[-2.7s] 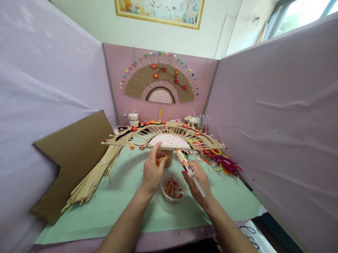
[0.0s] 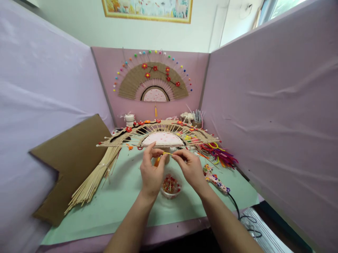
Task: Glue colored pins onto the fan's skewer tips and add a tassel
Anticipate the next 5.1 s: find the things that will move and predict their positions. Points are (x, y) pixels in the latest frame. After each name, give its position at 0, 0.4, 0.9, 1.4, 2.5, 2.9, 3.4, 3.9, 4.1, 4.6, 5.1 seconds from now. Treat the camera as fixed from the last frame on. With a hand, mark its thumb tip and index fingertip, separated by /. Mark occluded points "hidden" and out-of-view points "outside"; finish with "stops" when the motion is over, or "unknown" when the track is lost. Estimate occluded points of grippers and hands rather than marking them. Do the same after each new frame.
left hand: (164, 155)/(155, 143) (162, 151)/(153, 142) (161, 149)/(154, 141) stops
right hand: (173, 156)/(172, 158) (177, 150)/(175, 152) (176, 146)/(176, 146) (177, 146)/(176, 145) (178, 146)/(177, 143) (177, 147)/(174, 147) (177, 148)/(173, 148) (176, 146)/(176, 149) (176, 146)/(177, 149) (177, 145)/(178, 147) (178, 148)/(174, 148)

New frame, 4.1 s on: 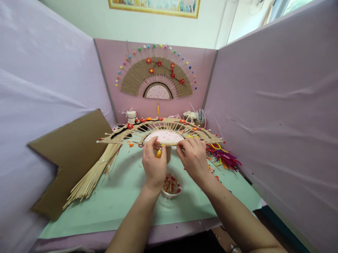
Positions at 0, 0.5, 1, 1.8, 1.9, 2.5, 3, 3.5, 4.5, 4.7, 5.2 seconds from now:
jute and skewer fan with flowers: (163, 129) (163, 129) (163, 129) (163, 129) (163, 129) (165, 128) (165, 116) stops
yellow-orange tassel: (159, 153) (159, 153) (159, 153) (159, 152) (158, 152) (157, 138) (156, 127) (153, 119) (153, 116) stops
left hand: (162, 146)/(157, 137) (162, 146)/(160, 139) (162, 145)/(163, 142) (162, 145)/(163, 143) (161, 145)/(163, 143) (161, 134)/(163, 131) (158, 111)/(160, 110) (157, 104)/(159, 104) (159, 104)/(159, 102) (159, 104)/(159, 102) (163, 104)/(159, 101)
right hand: (179, 145)/(179, 148) (180, 144)/(180, 146) (181, 147)/(176, 146) (181, 147)/(175, 146) (181, 147)/(175, 145) (181, 137)/(173, 135) (177, 112)/(172, 113) (175, 104)/(171, 104) (176, 103)/(172, 100) (177, 103)/(173, 100) (193, 132)/(191, 133)

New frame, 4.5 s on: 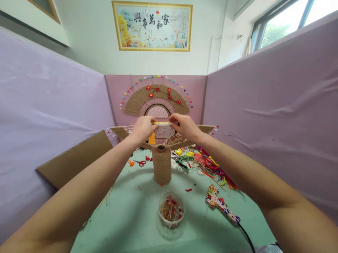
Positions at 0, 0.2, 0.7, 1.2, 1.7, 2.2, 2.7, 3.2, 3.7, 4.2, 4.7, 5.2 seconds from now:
yellow-orange tassel: (152, 137) (153, 136) (154, 135) (154, 136) (154, 137) (154, 137) (153, 137) (153, 142) (154, 143) stops
right hand: (172, 124)/(168, 122) (172, 124)/(169, 122) (189, 150)/(187, 152) (214, 173)/(212, 173) (218, 179)/(219, 178) (215, 177)/(216, 177) (208, 174)/(209, 172) (188, 147)/(184, 147) (170, 127)/(168, 130) (170, 128)/(169, 131) (172, 127)/(170, 130) (170, 129)/(170, 132)

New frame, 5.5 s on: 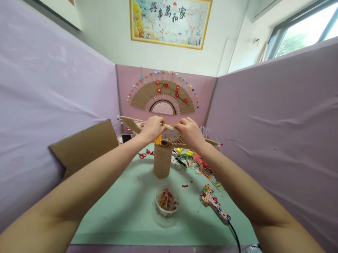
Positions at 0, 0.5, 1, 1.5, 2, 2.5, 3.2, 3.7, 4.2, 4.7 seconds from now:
jute and skewer fan with flowers: (168, 133) (168, 133) (168, 133) (168, 133) (167, 133) (166, 134) (168, 135) (168, 134) (163, 131) (158, 132)
yellow-orange tassel: (158, 139) (158, 140) (158, 139) (158, 140) (157, 139) (156, 141) (160, 142) (163, 141) (157, 150) (151, 156)
left hand: (164, 126)/(165, 124) (165, 127)/(165, 125) (164, 127)/(165, 124) (164, 127)/(165, 125) (162, 127)/(163, 124) (161, 128)/(162, 125) (158, 127)/(163, 124) (160, 129)/(166, 129) (157, 135)/(163, 130) (152, 137)/(159, 132)
right hand: (177, 128)/(175, 129) (176, 131)/(173, 129) (176, 132)/(171, 128) (176, 133)/(170, 129) (175, 131)/(169, 130) (172, 130)/(168, 130) (172, 131)/(169, 131) (174, 132)/(170, 131) (172, 140)/(167, 139) (167, 145)/(162, 142)

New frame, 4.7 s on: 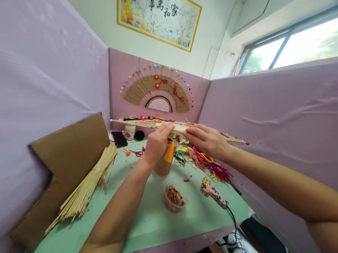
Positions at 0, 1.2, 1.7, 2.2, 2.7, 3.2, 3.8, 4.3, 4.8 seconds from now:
yellow-orange tassel: (170, 152) (165, 148) stops
right hand: (190, 140)/(182, 137) (188, 138)/(178, 134) (186, 139)/(180, 130) (190, 133)/(186, 133) (186, 130)/(184, 131) (185, 131)/(184, 132) (186, 131)/(183, 132) (184, 132)/(181, 134) (183, 133)/(179, 135)

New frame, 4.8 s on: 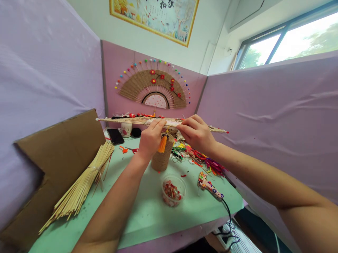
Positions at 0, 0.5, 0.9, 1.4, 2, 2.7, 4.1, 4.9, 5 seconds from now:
jute and skewer fan with flowers: (168, 122) (169, 123) (168, 124) (170, 124) (172, 124) (173, 124) (163, 103) (174, 94) (172, 94)
yellow-orange tassel: (162, 144) (164, 144) (167, 145) (167, 147) (169, 149) (166, 147) (163, 150) (170, 149) (168, 150)
left hand: (162, 128)/(167, 122) (161, 127)/(167, 122) (162, 127)/(168, 123) (160, 127)/(169, 123) (161, 127)/(170, 123) (161, 127)/(170, 122) (163, 132)/(172, 124) (167, 122)/(164, 122) (166, 123)/(162, 121)
right hand: (179, 129)/(176, 131) (180, 133)/(174, 130) (181, 131)/(176, 129) (183, 132)/(177, 130) (184, 133)/(180, 133) (188, 134)/(181, 129) (186, 124)/(186, 122) (190, 123)/(192, 119) (189, 124)/(191, 120)

